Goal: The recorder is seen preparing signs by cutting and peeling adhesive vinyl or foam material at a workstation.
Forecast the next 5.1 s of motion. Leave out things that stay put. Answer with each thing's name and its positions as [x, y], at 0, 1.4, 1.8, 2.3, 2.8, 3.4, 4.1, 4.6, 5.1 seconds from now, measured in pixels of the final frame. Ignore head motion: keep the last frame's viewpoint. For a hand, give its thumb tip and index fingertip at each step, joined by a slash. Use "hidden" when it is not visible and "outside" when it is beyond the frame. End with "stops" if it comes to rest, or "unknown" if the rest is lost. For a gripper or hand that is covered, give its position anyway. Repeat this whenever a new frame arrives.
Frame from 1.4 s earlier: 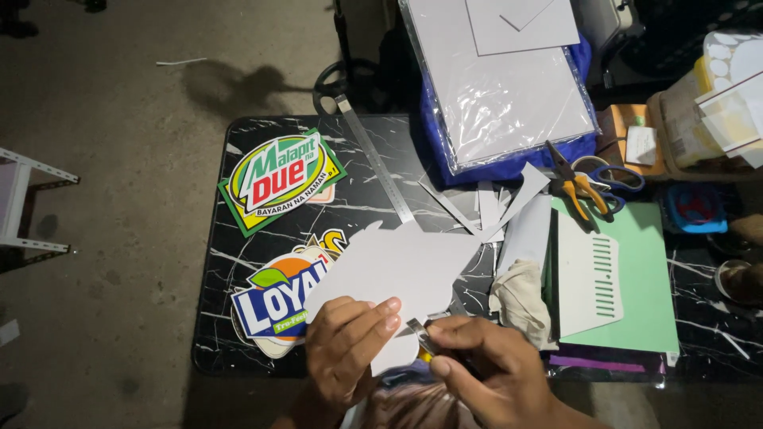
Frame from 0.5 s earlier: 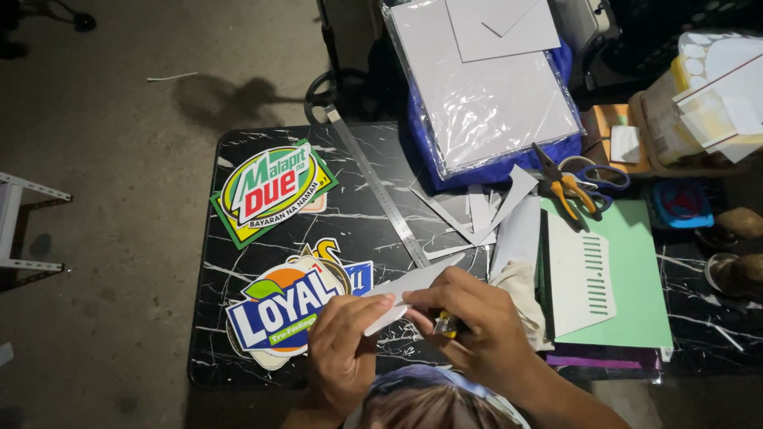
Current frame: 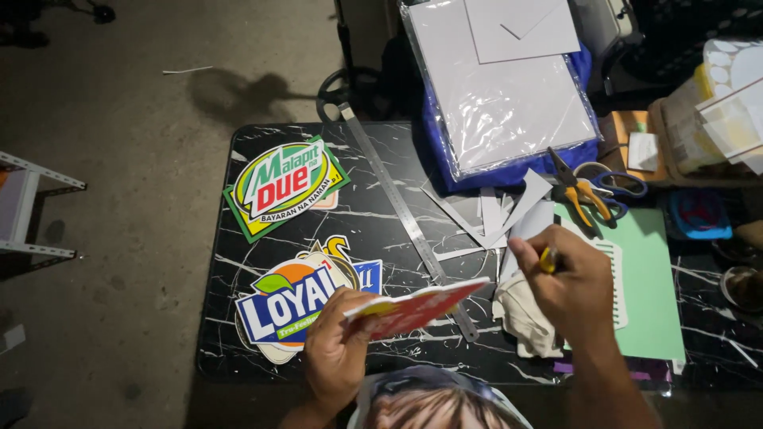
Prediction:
red "Mrs. Always Right" foam sign: [411, 310] [389, 371] [389, 374] [389, 377] [389, 379] [392, 380] [392, 312] [407, 285] [383, 293]
yellow and black utility knife: [548, 259] [451, 307] [449, 314] [451, 322] [456, 331] [463, 338] [510, 263] [469, 306] [464, 320]
left hand: [375, 317]/[376, 301] [391, 308]/[404, 314] [393, 310]/[408, 314] [395, 315]/[410, 317] [395, 318]/[406, 323] [403, 322]/[416, 322] [365, 287]/[366, 282] [387, 323]/[394, 285] [405, 337]/[410, 309]
right hand: [511, 248]/[523, 254] [440, 319]/[431, 303] [441, 325]/[431, 309] [444, 333]/[436, 320] [449, 342]/[438, 328] [456, 352]/[446, 335] [505, 282]/[514, 230] [457, 319]/[459, 275] [458, 334]/[456, 289]

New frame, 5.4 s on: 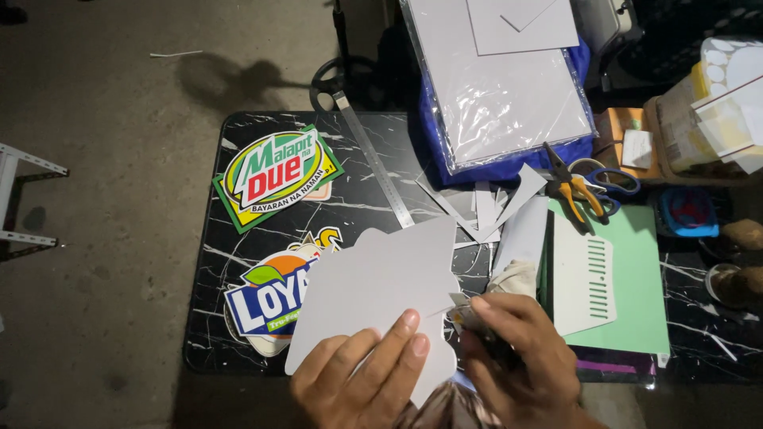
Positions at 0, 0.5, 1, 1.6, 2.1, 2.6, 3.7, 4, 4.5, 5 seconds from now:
red "Mrs. Always Right" foam sign: [379, 307] [378, 311] [376, 313] [374, 313] [369, 310] [376, 302] [386, 298] [392, 290] [389, 315] [371, 350]
yellow and black utility knife: [479, 329] [480, 331] [474, 331] [470, 332] [468, 330] [474, 324] [460, 310] [459, 297] [507, 265] [491, 293]
left hand: [420, 357]/[419, 333] [422, 366]/[420, 334] [415, 361]/[416, 333] [415, 367]/[414, 333] [411, 347]/[415, 328] [403, 341]/[408, 318] [381, 344]/[388, 303] [384, 333]/[389, 292] [356, 299]/[356, 290] [369, 287]/[364, 280]
right hand: [468, 339]/[477, 300] [466, 342]/[478, 303] [459, 339]/[471, 300] [458, 337]/[465, 305] [456, 342]/[459, 303] [460, 336]/[468, 300] [456, 330]/[436, 300] [457, 322]/[441, 289] [508, 280]/[503, 247] [455, 294]/[449, 280]

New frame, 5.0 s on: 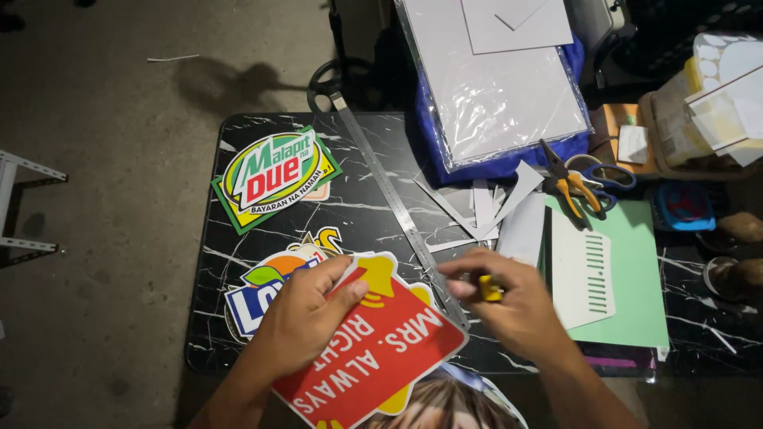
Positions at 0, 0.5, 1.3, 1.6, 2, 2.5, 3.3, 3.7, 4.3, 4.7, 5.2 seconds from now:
red "Mrs. Always Right" foam sign: [367, 346] [374, 351] [382, 351] [385, 352] [384, 356] [383, 355] [385, 359] [386, 361] [382, 354] stops
yellow and black utility knife: [486, 287] [477, 252] [457, 262] [456, 297] [448, 297] [444, 300] [449, 303] [449, 307] [458, 303] [444, 292] [441, 298]
left hand: [364, 283]/[360, 276] [380, 288]/[374, 293] [388, 290]/[381, 306] [389, 293]/[383, 308] [388, 298]/[385, 308] [387, 299]/[385, 311] [392, 303]/[388, 317] [394, 304]/[385, 319] [381, 302]/[381, 315] [373, 300]/[377, 310] [373, 299]/[373, 311]
right hand: [451, 289]/[444, 275] [445, 261]/[446, 273] [444, 275]/[445, 262] [457, 287]/[444, 295] [441, 296]/[435, 302] [431, 298]/[451, 302] [432, 308]/[446, 310] [433, 310]/[455, 309] [442, 311]/[458, 314] [435, 280]/[441, 296] [418, 289]/[437, 298]

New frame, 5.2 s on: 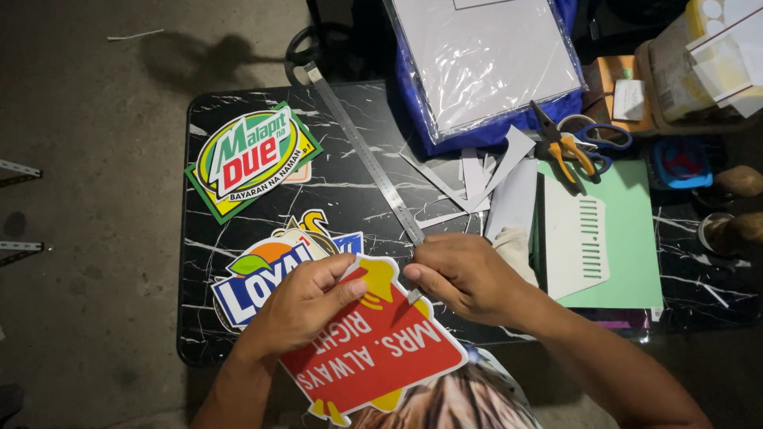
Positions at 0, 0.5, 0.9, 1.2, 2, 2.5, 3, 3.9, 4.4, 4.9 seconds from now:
left hand: [364, 284]/[365, 296] [364, 286]/[365, 296] [355, 281]/[365, 287] [351, 278]/[365, 279] [348, 275]/[358, 280] [348, 275]/[358, 282] [352, 273]/[362, 280] [351, 272]/[362, 277] stops
right hand: [409, 272]/[430, 280] [415, 275]/[437, 279] [423, 281]/[444, 288] [435, 254]/[426, 262] [417, 277]/[411, 279] [417, 286]/[412, 284] [420, 286]/[416, 287] [424, 298]/[420, 294] [417, 287]/[412, 284] [416, 298]/[412, 291]

